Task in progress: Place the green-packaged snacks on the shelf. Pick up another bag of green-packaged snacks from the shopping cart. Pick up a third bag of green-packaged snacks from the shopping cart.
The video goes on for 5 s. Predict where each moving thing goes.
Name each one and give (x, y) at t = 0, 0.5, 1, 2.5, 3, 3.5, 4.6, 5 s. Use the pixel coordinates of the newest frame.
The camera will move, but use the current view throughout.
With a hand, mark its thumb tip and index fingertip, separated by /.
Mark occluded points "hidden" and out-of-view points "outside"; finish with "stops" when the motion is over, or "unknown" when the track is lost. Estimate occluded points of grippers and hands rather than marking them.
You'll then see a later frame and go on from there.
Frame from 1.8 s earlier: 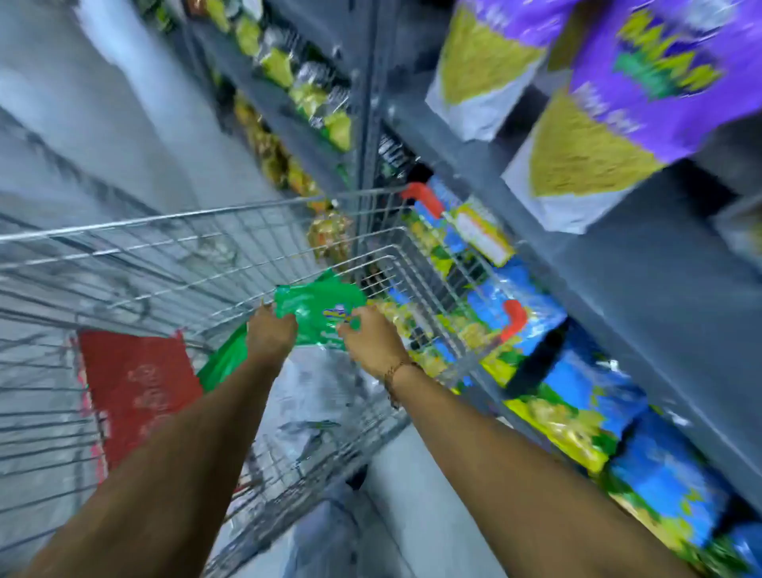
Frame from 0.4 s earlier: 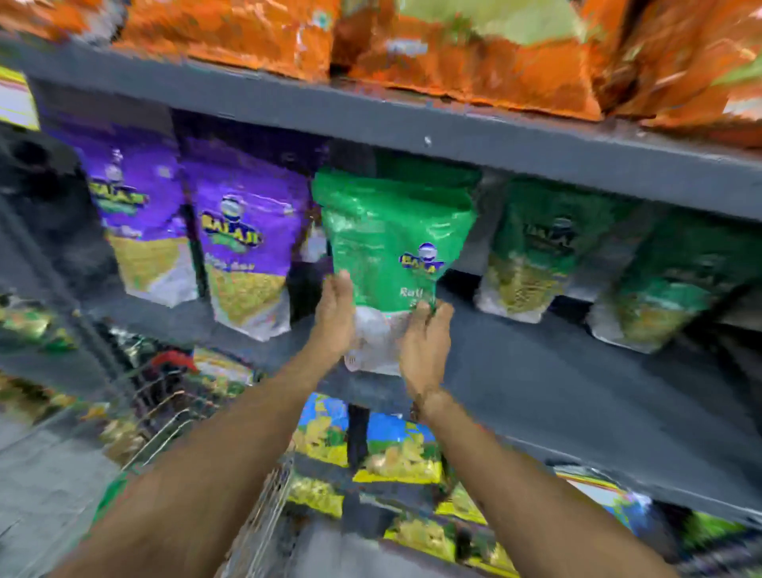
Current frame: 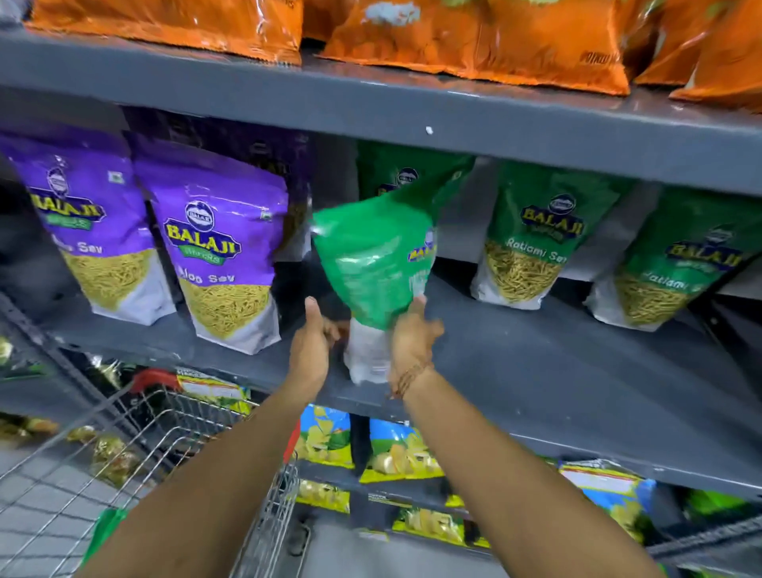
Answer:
green Balaji Ratlami Sev bag: hidden hidden (92, 572) (340, 381) (587, 315) (585, 326) hidden hidden
left hand: (320, 297)/(347, 338) (382, 304)/(352, 286) (162, 426)/(182, 436) (325, 419)/(293, 405) (527, 344)/(525, 345) (519, 317)/(493, 305) outside outside
right hand: (422, 298)/(421, 316) (425, 291)/(406, 288) (236, 387)/(226, 396) (399, 404)/(401, 369) (584, 359)/(595, 350) (634, 348)/(608, 339) outside outside

